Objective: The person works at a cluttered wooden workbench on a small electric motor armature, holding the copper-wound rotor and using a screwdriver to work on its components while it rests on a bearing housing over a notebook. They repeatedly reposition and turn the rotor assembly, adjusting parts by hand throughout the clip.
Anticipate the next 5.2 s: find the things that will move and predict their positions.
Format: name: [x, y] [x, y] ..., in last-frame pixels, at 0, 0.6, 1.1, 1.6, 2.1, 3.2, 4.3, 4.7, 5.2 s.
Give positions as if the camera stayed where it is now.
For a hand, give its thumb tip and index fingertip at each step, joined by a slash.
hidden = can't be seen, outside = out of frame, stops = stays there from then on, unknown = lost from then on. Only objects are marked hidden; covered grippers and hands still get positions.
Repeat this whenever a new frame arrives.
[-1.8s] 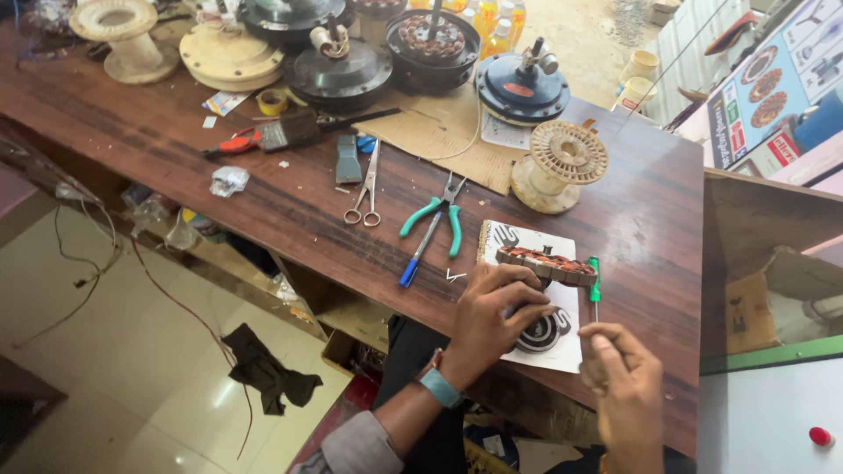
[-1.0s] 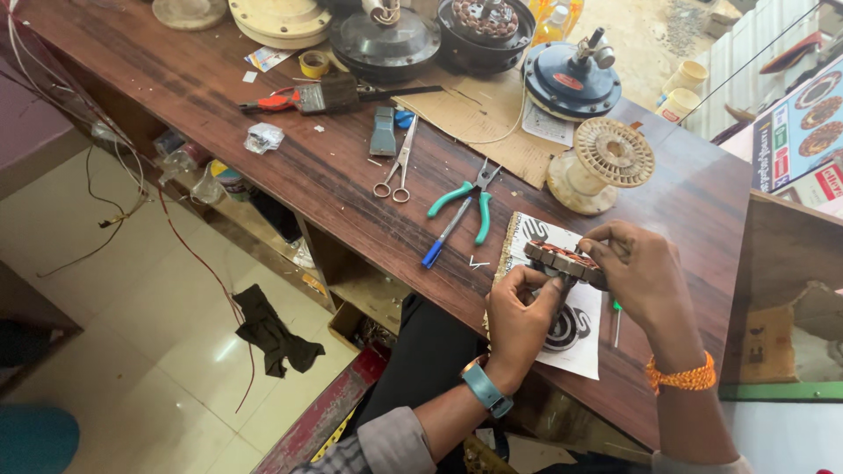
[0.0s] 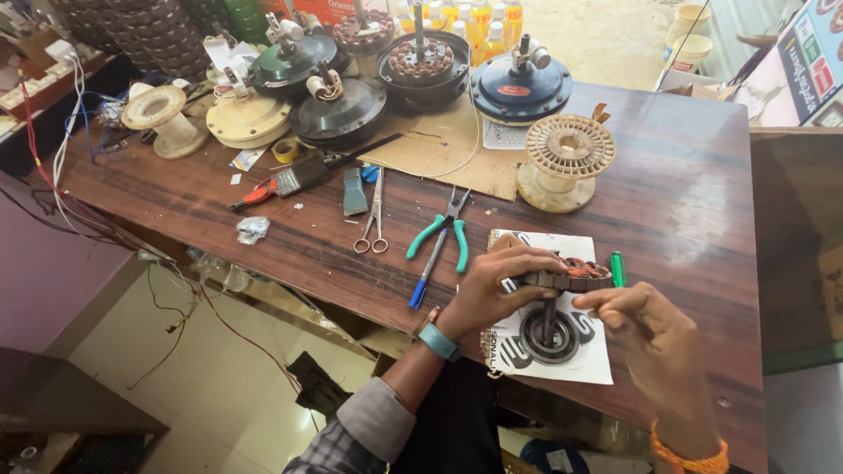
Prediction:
left hand: [557, 300]/[565, 265] [547, 285]/[574, 268] [539, 292]/[566, 259] [540, 289]/[575, 260] [540, 284]/[556, 249] [551, 297]/[543, 300] [565, 299]/[576, 252] [560, 297]/[566, 262] [551, 310]/[574, 304]
right hand: [607, 308]/[600, 310] [602, 311]/[603, 310] [617, 324]/[617, 315] [604, 314]/[603, 309] [571, 317]/[574, 316] [591, 338]/[593, 319] [624, 270]/[628, 265] [580, 308]/[578, 295] [569, 322]/[574, 316]

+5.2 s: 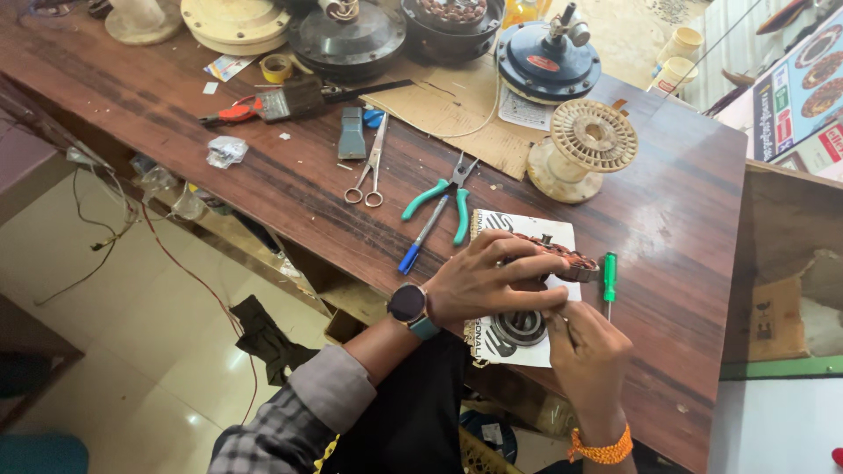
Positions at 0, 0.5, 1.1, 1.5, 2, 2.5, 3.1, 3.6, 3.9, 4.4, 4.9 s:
left hand: [535, 296]/[562, 294] [537, 285]/[518, 282] [544, 275]/[526, 262] [553, 282]/[568, 252] [545, 280]/[561, 251] [536, 278]/[554, 247] [518, 282]/[558, 289] [532, 276]/[513, 269] [539, 269]/[521, 270] [540, 273]/[524, 275] [546, 278]/[561, 247]
right hand: [549, 309]/[554, 305] [566, 300]/[571, 288] [571, 228]/[576, 224] [600, 275]/[605, 264] [594, 280]/[597, 273] [565, 288]/[571, 282] [533, 320]/[531, 311] [574, 287]/[580, 279] [559, 228]/[563, 222] [567, 224]/[573, 221] [609, 278]/[609, 267]

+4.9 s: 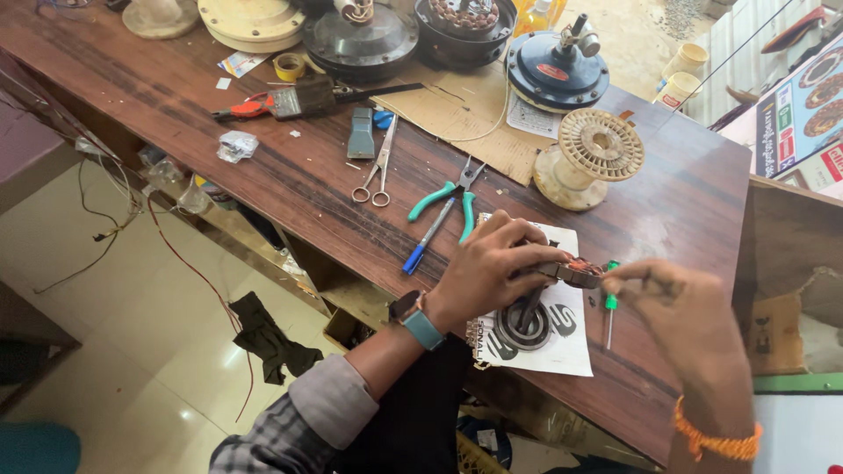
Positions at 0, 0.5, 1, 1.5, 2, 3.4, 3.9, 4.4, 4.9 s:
left hand: [549, 283]/[564, 253] [549, 284]/[562, 253] [524, 293]/[562, 295] [542, 280]/[524, 276] [543, 274]/[532, 267] [531, 292]/[558, 294] [538, 294]/[533, 290] [539, 277]/[520, 278] [557, 283]/[563, 251]
right hand: [611, 286]/[611, 275] [581, 299]/[580, 283] [548, 326]/[550, 316] [571, 261]/[572, 255] [570, 229]/[573, 222] [543, 339]/[539, 330] [543, 333]/[544, 323] [560, 240]/[562, 232] [594, 236]/[601, 230]

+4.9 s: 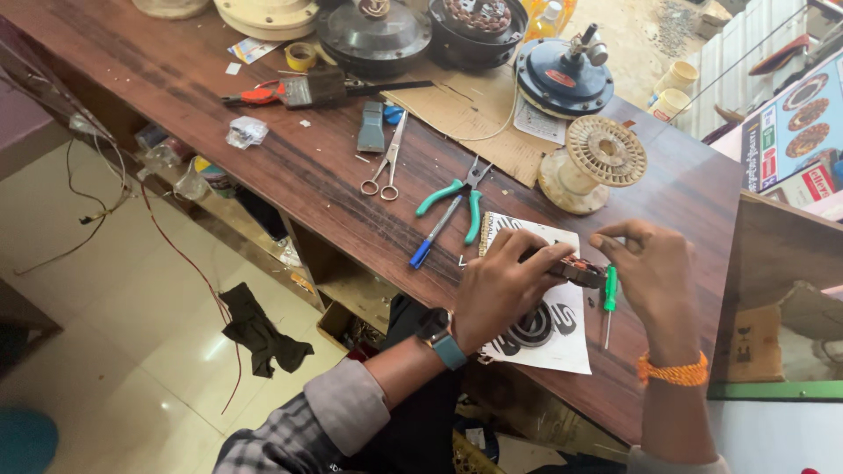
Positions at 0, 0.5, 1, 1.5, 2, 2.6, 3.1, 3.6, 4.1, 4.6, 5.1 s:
left hand: [560, 282]/[568, 251] [550, 284]/[567, 254] [531, 290]/[561, 296] [544, 281]/[528, 281] [545, 274]/[532, 267] [556, 286]/[569, 254] [557, 288]/[565, 259] [526, 289]/[558, 295] [541, 281]/[523, 278] [552, 278]/[540, 261] [557, 286]/[569, 254]
right hand: [595, 238]/[602, 233] [583, 302]/[582, 290] [541, 333]/[541, 323] [578, 273]/[583, 266] [562, 236]/[562, 233] [609, 248]/[619, 241] [570, 318]/[573, 307] [535, 345]/[532, 334] [581, 271]/[584, 264] [568, 226]/[576, 223] [619, 299]/[621, 292]

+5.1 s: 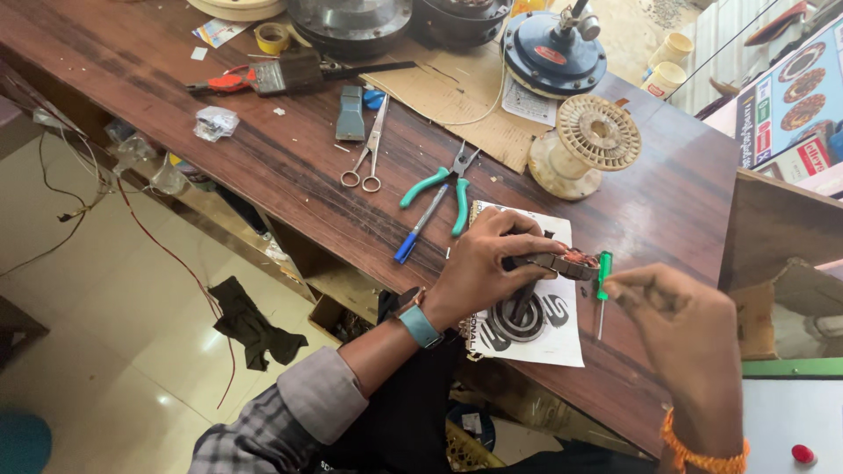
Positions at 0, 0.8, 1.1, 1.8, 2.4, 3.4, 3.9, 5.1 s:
left hand: [549, 277]/[560, 244] [527, 291]/[527, 281] [535, 270]/[517, 268] [544, 276]/[542, 241] [548, 276]/[560, 244] [538, 274]/[515, 272] [539, 267]/[529, 254] [529, 292]/[549, 284]
right hand: [613, 289]/[615, 280] [544, 324]/[543, 313] [563, 260]/[569, 252] [564, 216]/[570, 210] [573, 299]/[573, 289] [572, 255]/[575, 245] [562, 222]/[566, 216] [540, 325]/[539, 316]

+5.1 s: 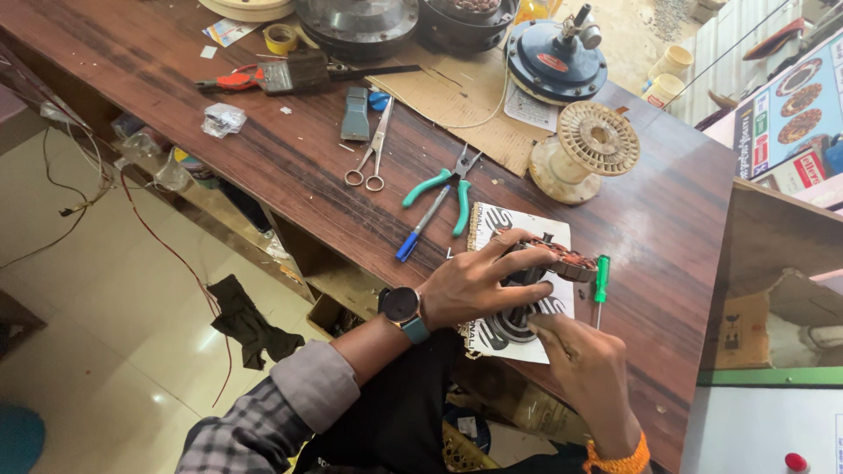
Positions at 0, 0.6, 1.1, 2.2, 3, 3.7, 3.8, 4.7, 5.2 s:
left hand: [527, 293]/[547, 285] [535, 271]/[517, 270] [538, 270]/[519, 269] [549, 279]/[559, 245] [527, 276]/[509, 274] [537, 271]/[523, 271] [537, 269]/[523, 270] [555, 281]/[557, 245] [526, 292]/[534, 286]
right hand: [537, 326]/[537, 317] [572, 255]/[576, 243] [558, 237]/[560, 228] [566, 297]/[568, 285] [585, 312]/[576, 297] [563, 232]/[568, 224] [554, 227]/[558, 219] [567, 304]/[565, 291] [545, 326]/[545, 313]

